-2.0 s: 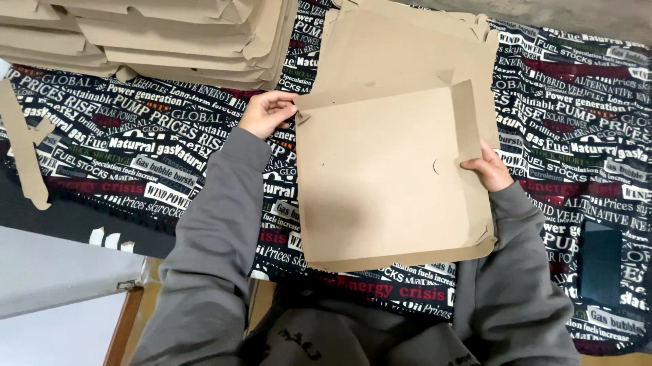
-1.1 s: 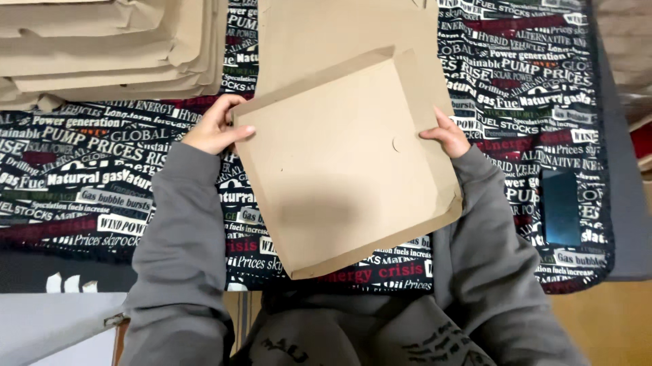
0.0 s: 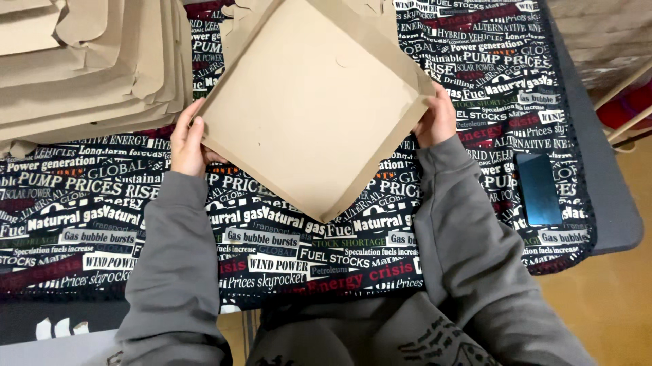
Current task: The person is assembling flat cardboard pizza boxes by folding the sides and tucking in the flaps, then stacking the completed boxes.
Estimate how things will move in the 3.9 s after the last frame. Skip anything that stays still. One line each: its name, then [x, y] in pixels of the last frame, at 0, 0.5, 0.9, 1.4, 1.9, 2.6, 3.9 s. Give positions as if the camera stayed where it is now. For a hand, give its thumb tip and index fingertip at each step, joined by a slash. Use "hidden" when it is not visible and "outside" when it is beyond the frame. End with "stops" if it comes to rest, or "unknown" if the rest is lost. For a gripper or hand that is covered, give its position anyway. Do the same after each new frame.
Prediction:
cardboard pizza box lid with thumb notch: [314, 105] [325, 105] [321, 108] [329, 116] [353, 77] outside hidden
cardboard pizza box base tray: [251, 80] [251, 80] [251, 80] [251, 80] [251, 80] [251, 80] [311, 70]
left hand: [196, 117]/[198, 99] [206, 118]/[207, 100] [207, 120]/[207, 102] [224, 133]/[221, 111] [189, 110]/[191, 66] outside [263, 143]/[265, 141]
right hand: [429, 93]/[428, 79] [443, 93]/[446, 80] [439, 87]/[429, 75] [450, 84]/[434, 80] [423, 109]/[439, 80] [405, 101]/[399, 99] [372, 128]/[365, 124]

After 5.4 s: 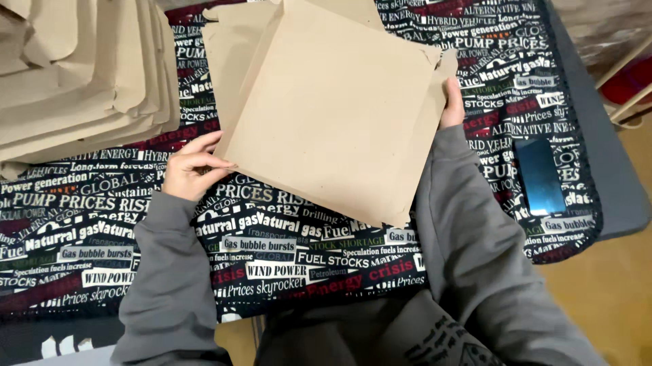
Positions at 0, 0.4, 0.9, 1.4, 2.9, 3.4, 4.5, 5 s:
cardboard pizza box base tray: [336, 112] [335, 115] [335, 116] [333, 121] [323, 89] [320, 105] [305, 86] [306, 92]
left hand: [233, 168]/[229, 161] [231, 168]/[230, 161] [234, 169]/[234, 163] [238, 172]/[238, 165] [210, 139]/[197, 117] [229, 151]/[225, 141] [193, 120]/[170, 103] outside
right hand: [454, 79]/[442, 68] [450, 80]/[452, 66] [455, 76]/[436, 64] [453, 76]/[434, 63] [406, 83]/[400, 84] [406, 90]/[403, 85] [394, 94]/[395, 84] [389, 99]/[388, 90]

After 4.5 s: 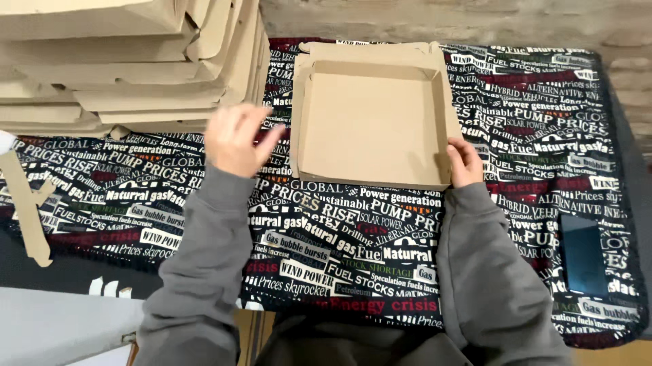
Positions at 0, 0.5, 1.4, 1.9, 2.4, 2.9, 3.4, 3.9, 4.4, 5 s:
cardboard pizza box lid with thumb notch: hidden hidden [407, 118] [377, 117] [370, 124] [369, 120] [337, 149] [332, 163] [341, 190] [352, 212]
cardboard pizza box base tray: [373, 120] [373, 126] [317, 110] hidden hidden hidden hidden hidden hidden hidden
left hand: [282, 125]/[269, 108] [132, 18]/outside [321, 139]/[309, 139] [311, 161]/[285, 157] [302, 183]/[283, 168] [309, 206]/[293, 165] [244, 120]/[240, 90] [243, 126]/[238, 100] [253, 139]/[260, 113] [274, 147]/[287, 143]
right hand: [449, 146]/[451, 137] [443, 148]/[444, 140] [477, 144]/[458, 141] [444, 139]/[451, 133] [442, 140]/[446, 135] [453, 139]/[450, 124] [436, 152]/[426, 138] [434, 151]/[428, 137] [428, 171]/[412, 151] [413, 172]/[409, 145]

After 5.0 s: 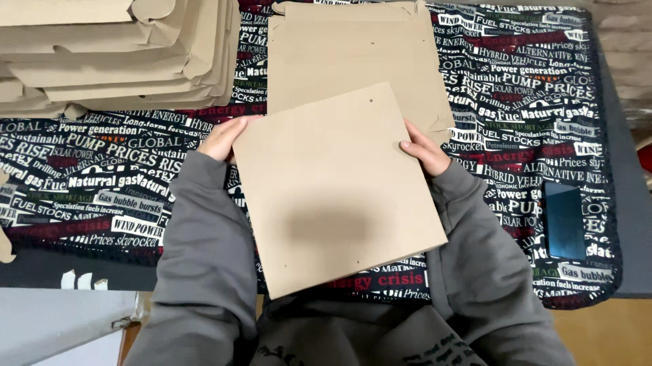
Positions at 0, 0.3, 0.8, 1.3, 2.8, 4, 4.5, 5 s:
cardboard pizza box lid with thumb notch: [336, 188] [351, 197] [365, 104] outside hidden hidden hidden hidden
flat cardboard pizza box blank: [354, 61] [354, 61] [354, 61] [354, 61] [351, 83] [359, 79] [361, 80] [332, 72]
left hand: [249, 123]/[264, 118] [245, 131]/[261, 111] [96, 81]/[137, 45] outside [277, 140]/[283, 138] [311, 155]/[311, 138] [307, 153]/[302, 144] [246, 122]/[241, 110]
right hand: [399, 144]/[394, 116] [407, 135]/[398, 117] [419, 121]/[394, 115] [417, 126]/[397, 120] [379, 152]/[376, 135] [379, 147]/[379, 143] [379, 149]/[378, 147] [419, 130]/[415, 116]

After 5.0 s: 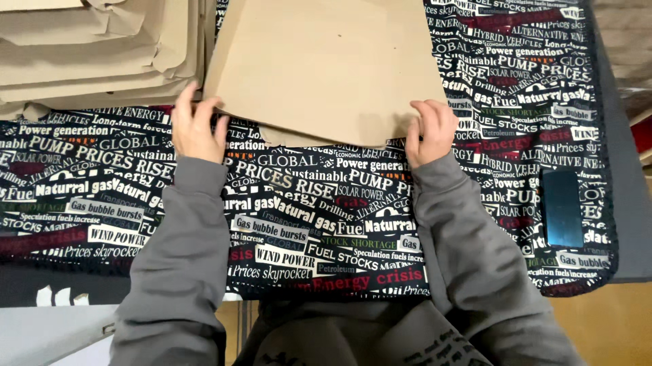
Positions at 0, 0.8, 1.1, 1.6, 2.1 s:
flat cardboard pizza box blank: [318, 59] [308, 72] [310, 72] [308, 72] [314, 78]
left hand: [227, 116]/[220, 104] [336, 171]/[316, 161] [337, 178]/[331, 184] [338, 168]/[328, 163] [335, 180]/[330, 179]
right hand: [412, 118]/[409, 103] [350, 156]/[350, 154] [351, 153]/[354, 151] [351, 161]/[340, 154] [448, 108]/[440, 99]

